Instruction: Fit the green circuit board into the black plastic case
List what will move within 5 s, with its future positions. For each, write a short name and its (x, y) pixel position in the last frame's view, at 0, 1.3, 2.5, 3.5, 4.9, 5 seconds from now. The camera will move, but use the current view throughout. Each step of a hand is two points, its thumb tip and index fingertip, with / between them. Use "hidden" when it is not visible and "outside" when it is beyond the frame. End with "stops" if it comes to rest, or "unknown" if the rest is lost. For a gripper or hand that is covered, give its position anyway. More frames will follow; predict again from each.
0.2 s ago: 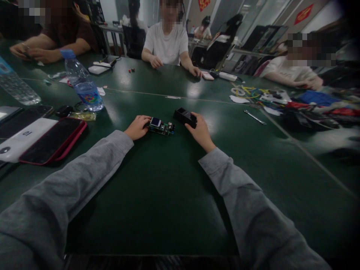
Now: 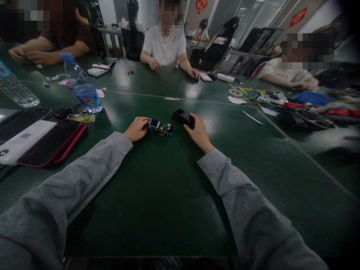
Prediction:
black plastic case: (183, 119) (175, 116) (163, 129) stops
right hand: (186, 126)/(188, 114) (176, 122)/(179, 110) (166, 137)/(164, 123) stops

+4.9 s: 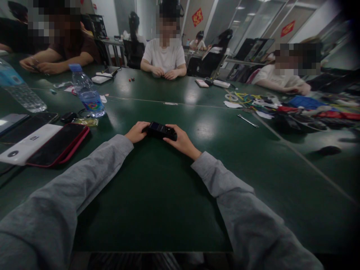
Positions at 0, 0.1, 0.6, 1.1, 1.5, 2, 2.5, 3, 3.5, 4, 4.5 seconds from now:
black plastic case: (163, 131) (163, 131) (164, 130) (167, 123) (185, 118) (184, 122) (184, 122) (184, 122) (184, 122) (183, 120) (166, 126)
left hand: (144, 133)/(152, 126) (144, 133)/(152, 126) (145, 133)/(151, 126) (146, 132)/(153, 128) (146, 132)/(153, 128) (146, 132)/(153, 128) (147, 132)/(154, 126) (153, 138)/(153, 127) stops
right hand: (164, 139)/(165, 126) (164, 139)/(165, 126) (165, 137)/(166, 124) (169, 129)/(171, 116) (185, 124)/(190, 115) (185, 128)/(189, 119) (185, 128)/(189, 119) (185, 128)/(189, 119) (185, 129)/(189, 119) (182, 125)/(188, 118) (167, 132)/(170, 121)

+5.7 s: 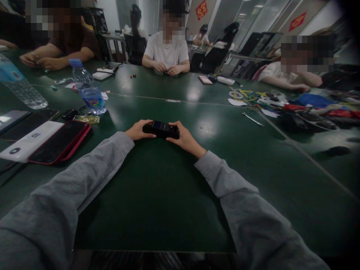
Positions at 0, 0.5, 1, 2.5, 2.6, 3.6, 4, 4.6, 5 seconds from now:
black plastic case: (165, 130) (165, 130) (166, 130) (178, 113) (185, 110) (191, 119) (191, 119) (192, 115) (172, 116)
right hand: (167, 139)/(169, 126) (167, 139)/(169, 126) (167, 139)/(169, 126) (178, 123)/(186, 110) (183, 120)/(191, 108) (191, 126)/(197, 117) (191, 127)/(197, 117) (190, 122)/(198, 112) (172, 125)/(179, 111)

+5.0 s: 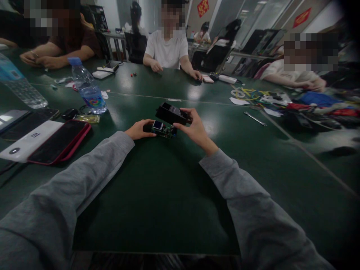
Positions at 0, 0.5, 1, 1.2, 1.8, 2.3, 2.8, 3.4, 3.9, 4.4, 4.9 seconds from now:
black plastic case: (173, 116) (167, 130) (166, 130) (166, 130) (166, 130) (167, 129) (168, 128) (168, 124) (185, 117) (185, 120) (186, 121)
right hand: (173, 125)/(180, 111) (169, 139)/(170, 126) (167, 139)/(170, 126) (167, 139)/(170, 126) (167, 139)/(170, 126) (167, 138)/(170, 124) (167, 136)/(168, 123) (169, 131)/(172, 118) (185, 123)/(190, 113) (186, 127)/(190, 116) (186, 127)/(190, 116)

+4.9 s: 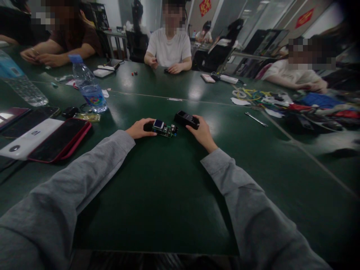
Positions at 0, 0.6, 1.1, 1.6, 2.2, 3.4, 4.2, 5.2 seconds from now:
black plastic case: (187, 120) (184, 114) (171, 120) (167, 129) (167, 128) (167, 129) (166, 128) (172, 118)
right hand: (187, 126)/(191, 116) (184, 121)/(189, 110) (172, 127)/(174, 113) (169, 137)/(167, 123) (169, 137)/(167, 123) (168, 137)/(168, 123) (169, 136)/(165, 122) (174, 125)/(174, 109)

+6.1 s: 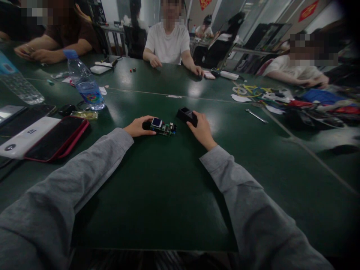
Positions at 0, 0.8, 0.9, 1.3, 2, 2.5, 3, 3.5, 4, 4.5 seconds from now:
black plastic case: (187, 117) (187, 117) (187, 117) (186, 109) (164, 126) (164, 127) (164, 127) (165, 127) (165, 126) (166, 122)
right hand: (188, 123)/(192, 111) (189, 123)/(192, 111) (188, 123)/(192, 111) (184, 114)/(189, 104) (167, 135)/(163, 121) (166, 135)/(164, 119) (166, 136)/(164, 119) (166, 136)/(167, 121) (166, 135)/(167, 121) (167, 131)/(170, 116)

